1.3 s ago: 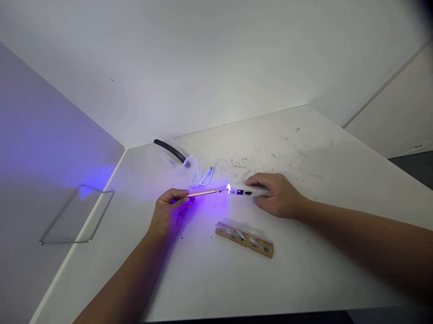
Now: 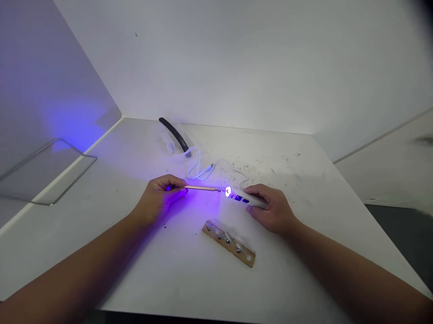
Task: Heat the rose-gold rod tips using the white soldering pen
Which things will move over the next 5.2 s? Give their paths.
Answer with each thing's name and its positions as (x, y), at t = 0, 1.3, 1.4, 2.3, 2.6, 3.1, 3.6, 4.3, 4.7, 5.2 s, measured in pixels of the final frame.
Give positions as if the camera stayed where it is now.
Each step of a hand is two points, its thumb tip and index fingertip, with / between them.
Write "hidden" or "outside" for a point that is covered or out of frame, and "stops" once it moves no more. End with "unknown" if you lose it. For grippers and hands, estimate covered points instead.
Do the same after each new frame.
small metal stand with clear tip: (222, 190) (216, 191) stops
left hand: (186, 192)/(184, 185) (183, 186)/(183, 185) (183, 185)/(183, 185) (181, 180)/(180, 186) stops

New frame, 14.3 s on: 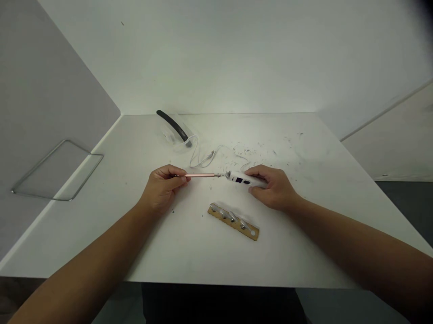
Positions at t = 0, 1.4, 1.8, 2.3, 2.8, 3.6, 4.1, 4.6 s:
small metal stand with clear tip: (221, 176) (221, 174) (220, 173) (217, 174) (219, 174) (227, 174) (277, 239) (256, 232)
left hand: (187, 180)/(183, 175) (186, 175)/(183, 176) (184, 175)/(181, 175) (182, 175)/(180, 175) (183, 177)/(181, 177) (179, 178)/(177, 176) stops
right hand: (255, 187)/(246, 176) (248, 173)/(249, 158) (223, 175)/(225, 158) (214, 175)/(219, 165) (214, 175)/(220, 167) (226, 172)/(228, 162) (273, 240)/(272, 207) (259, 232)/(250, 202)

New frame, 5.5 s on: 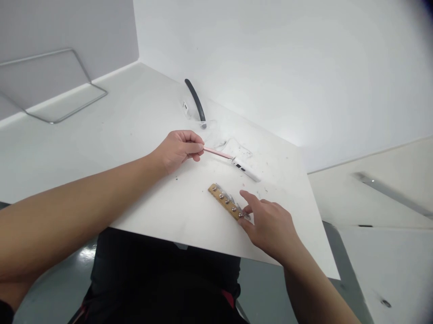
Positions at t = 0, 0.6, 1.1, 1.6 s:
wooden base with small metal stands: (227, 203) (245, 210) (288, 190) (291, 170)
small metal stand with clear tip: (243, 215) (257, 222) (294, 200) (295, 178)
right hand: (246, 217)/(241, 193) (262, 227)/(267, 204) (294, 202)/(309, 194) (292, 177)/(308, 174)

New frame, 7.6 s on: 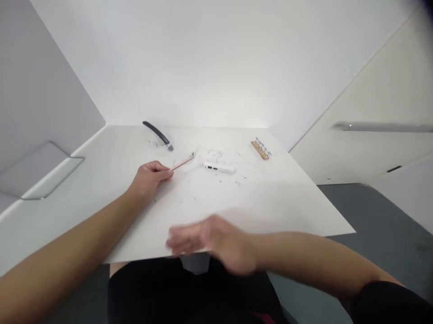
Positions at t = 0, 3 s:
right hand: (210, 202)/(177, 220) (230, 191)/(233, 171)

